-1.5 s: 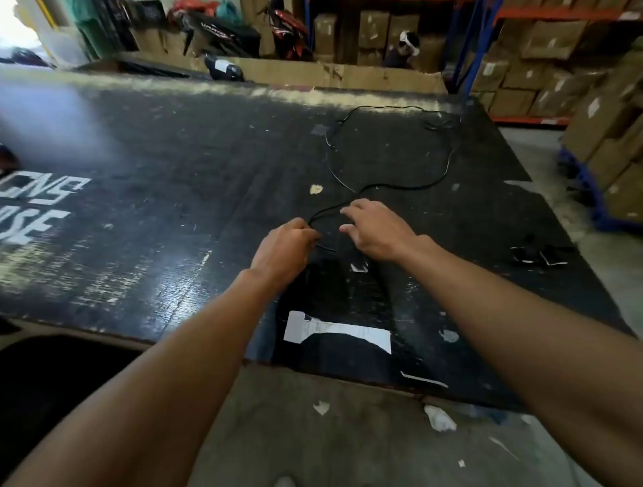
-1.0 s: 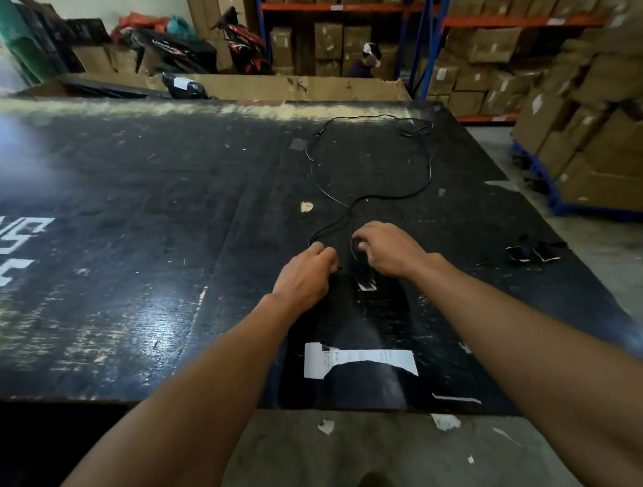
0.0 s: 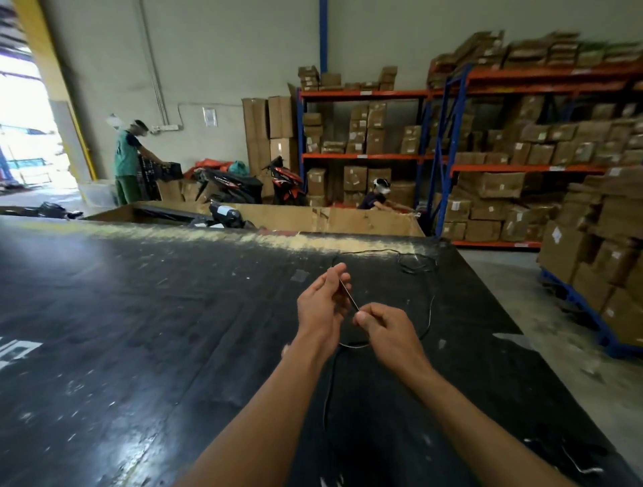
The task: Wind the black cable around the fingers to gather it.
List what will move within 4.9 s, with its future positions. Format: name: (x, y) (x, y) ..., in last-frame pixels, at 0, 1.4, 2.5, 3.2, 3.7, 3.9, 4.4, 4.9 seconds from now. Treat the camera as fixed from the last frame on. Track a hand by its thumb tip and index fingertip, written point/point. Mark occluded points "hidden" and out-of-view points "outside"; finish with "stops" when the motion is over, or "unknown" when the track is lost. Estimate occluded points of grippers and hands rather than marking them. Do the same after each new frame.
black cable: (367, 311) (377, 292) (366, 331) (346, 324) (353, 315) (347, 318) (355, 363) (339, 348)
left hand: (334, 273)/(346, 269) (325, 227)/(339, 215) (336, 287)/(362, 288) (333, 280)/(349, 282) (308, 245)/(329, 237) (302, 237)/(324, 227) (355, 320)/(381, 321) (339, 305)/(357, 308)
right hand: (359, 314)/(354, 327) (394, 306)/(393, 324) (387, 322)/(395, 328) (361, 274)/(361, 284) (365, 344)/(358, 359) (355, 372)/(349, 389) (388, 323)/(391, 325) (369, 270)/(382, 276)

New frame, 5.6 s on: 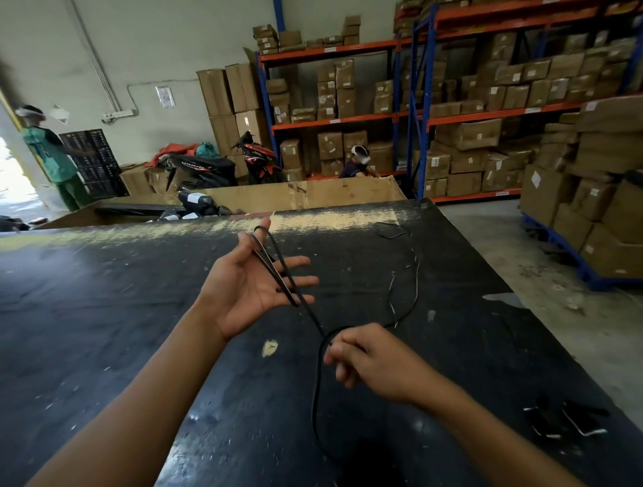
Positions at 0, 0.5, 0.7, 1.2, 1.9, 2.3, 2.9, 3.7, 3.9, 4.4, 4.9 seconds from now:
black cable: (301, 301) (304, 323) (313, 369) (266, 308) (294, 296) (324, 373) (277, 281) (296, 287) (302, 335) (301, 344) (270, 276)
left hand: (252, 231)/(279, 217) (289, 258)/(329, 249) (314, 310)/(346, 308) (255, 260)/(276, 255) (272, 231)/(310, 221) (327, 328)/(355, 329) (259, 238)/(287, 246) (278, 226)/(318, 215) (294, 269)/(333, 262) (305, 298)/(325, 327) (257, 238)/(285, 264)
right hand: (332, 346)/(328, 367) (359, 318)/(350, 324) (356, 269)/(350, 275) (319, 263)/(323, 269) (331, 349)/(331, 363) (354, 266)/(347, 269) (315, 279)/(315, 281) (323, 323)/(322, 329) (351, 280)/(342, 286) (345, 225)/(342, 228) (305, 320)/(301, 315)

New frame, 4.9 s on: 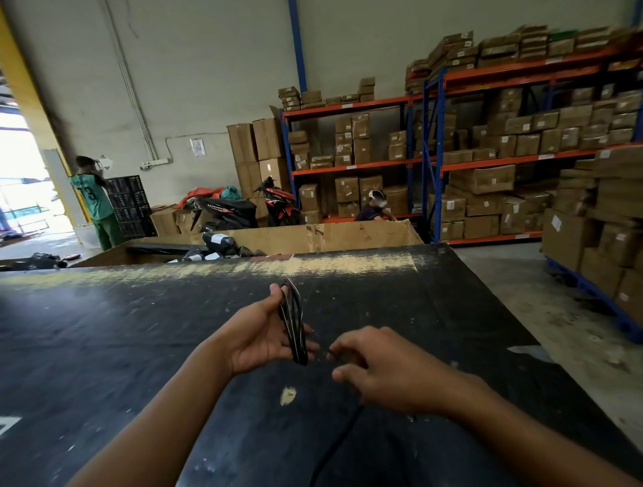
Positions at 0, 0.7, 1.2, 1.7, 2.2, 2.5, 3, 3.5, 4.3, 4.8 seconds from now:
black cable: (294, 323) (302, 330) (318, 388) (297, 326) (281, 292) (288, 299) (320, 366) (295, 349) (263, 298) (302, 352)
left hand: (282, 286)/(307, 311) (291, 278)/(325, 270) (327, 340)/(354, 369) (287, 287)/(312, 315) (260, 253)/(292, 257) (273, 253)/(305, 246) (320, 311)/(355, 325) (296, 309)/(316, 323) (245, 255)/(272, 247) (292, 291)/(330, 280)
right hand: (328, 369)/(324, 364) (339, 385)/(335, 395) (355, 278)/(349, 279) (329, 305)/(329, 311) (317, 388)/(314, 408) (325, 377)/(328, 385) (341, 274)/(342, 277) (317, 269)/(318, 272) (305, 412)/(296, 433) (343, 356)/(341, 359)

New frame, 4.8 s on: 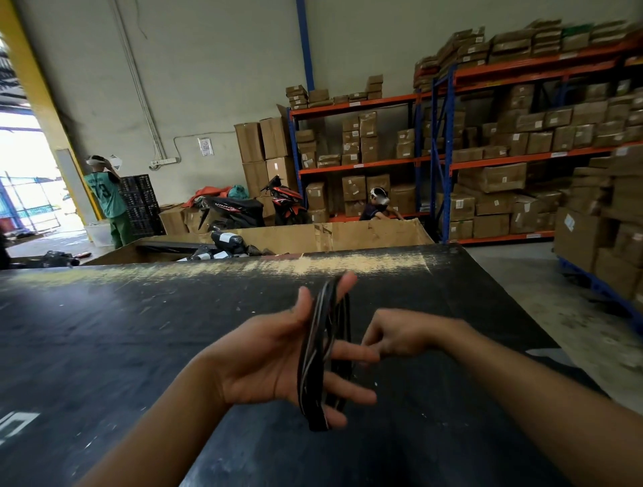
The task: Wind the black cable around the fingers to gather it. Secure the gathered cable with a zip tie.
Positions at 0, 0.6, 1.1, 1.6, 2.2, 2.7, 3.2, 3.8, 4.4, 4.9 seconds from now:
black cable: (321, 353) (338, 372) (324, 335) (332, 323) (334, 320) (336, 304) (340, 302) (358, 322) (388, 358) (371, 358)
left hand: (315, 292)/(352, 281) (346, 328)/(365, 364) (310, 292)/(336, 318) (317, 279)/(350, 306) (320, 274)/(353, 300) (319, 267)/(354, 283) (322, 266)/(359, 283) (336, 281)/(347, 311) (359, 307)/(373, 295) (347, 304)/(358, 311)
right hand: (362, 358)/(359, 361) (354, 272)/(354, 273) (334, 293)/(332, 291) (331, 293)/(336, 298) (334, 301)/(336, 300) (338, 303)/(338, 305) (338, 301)/(341, 304) (357, 304)/(363, 312) (391, 330)/(402, 329) (374, 318)/(377, 314)

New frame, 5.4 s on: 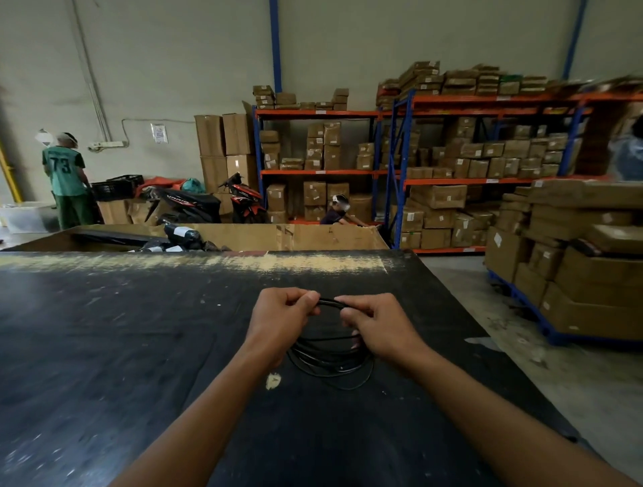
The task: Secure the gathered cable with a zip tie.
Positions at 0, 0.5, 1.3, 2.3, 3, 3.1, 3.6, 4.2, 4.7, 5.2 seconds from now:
black cable: (332, 344) (331, 359) (351, 451) (427, 446) (431, 425) (436, 428) (450, 438) (457, 432) (449, 421) (445, 416)
black tie strap: hidden hidden (528, 447) (528, 447) (528, 447) (528, 447) (528, 447) (528, 447) (523, 444) (530, 389)
left hand: (314, 289)/(321, 304) (313, 305)/(321, 308) (332, 380)/(338, 399) (412, 391)/(420, 387) (410, 373)/(422, 402) (416, 379)/(427, 402) (423, 381)/(434, 406) (429, 379)/(436, 407) (426, 376)/(434, 399) (422, 368)/(428, 394)
right hand: (345, 310)/(333, 296) (345, 314)/(334, 309) (363, 397)/(358, 386) (434, 397)/(433, 395) (435, 379)/(433, 378) (438, 381)/(435, 379) (454, 387)/(450, 384) (528, 393)/(523, 391) (528, 464)/(524, 454) (512, 398)/(519, 388)

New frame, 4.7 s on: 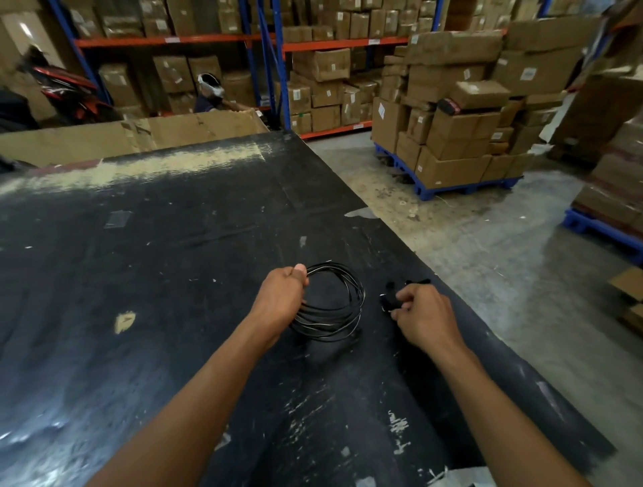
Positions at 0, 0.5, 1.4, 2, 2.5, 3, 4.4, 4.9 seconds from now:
black cable: (325, 301) (320, 299) (330, 298) (330, 296) (336, 294) (335, 297) (335, 276) (344, 278)
black tie strap: (390, 299) (389, 255) (351, 274) (334, 264) (341, 267) (342, 261) (345, 251) (347, 251)
left hand: (300, 265)/(309, 286) (293, 259)/(300, 284) (311, 250)/(318, 279) (316, 256)/(325, 278) (322, 264)/(333, 275) (326, 257)/(338, 276) (331, 255)/(340, 260) (336, 253)/(333, 254)
right hand: (394, 312)/(391, 306) (375, 266)/(381, 255) (346, 277)/(342, 263) (341, 261)/(335, 258) (342, 260)/(344, 259) (345, 253)/(344, 252) (350, 250)/(347, 234) (349, 251)/(341, 250)

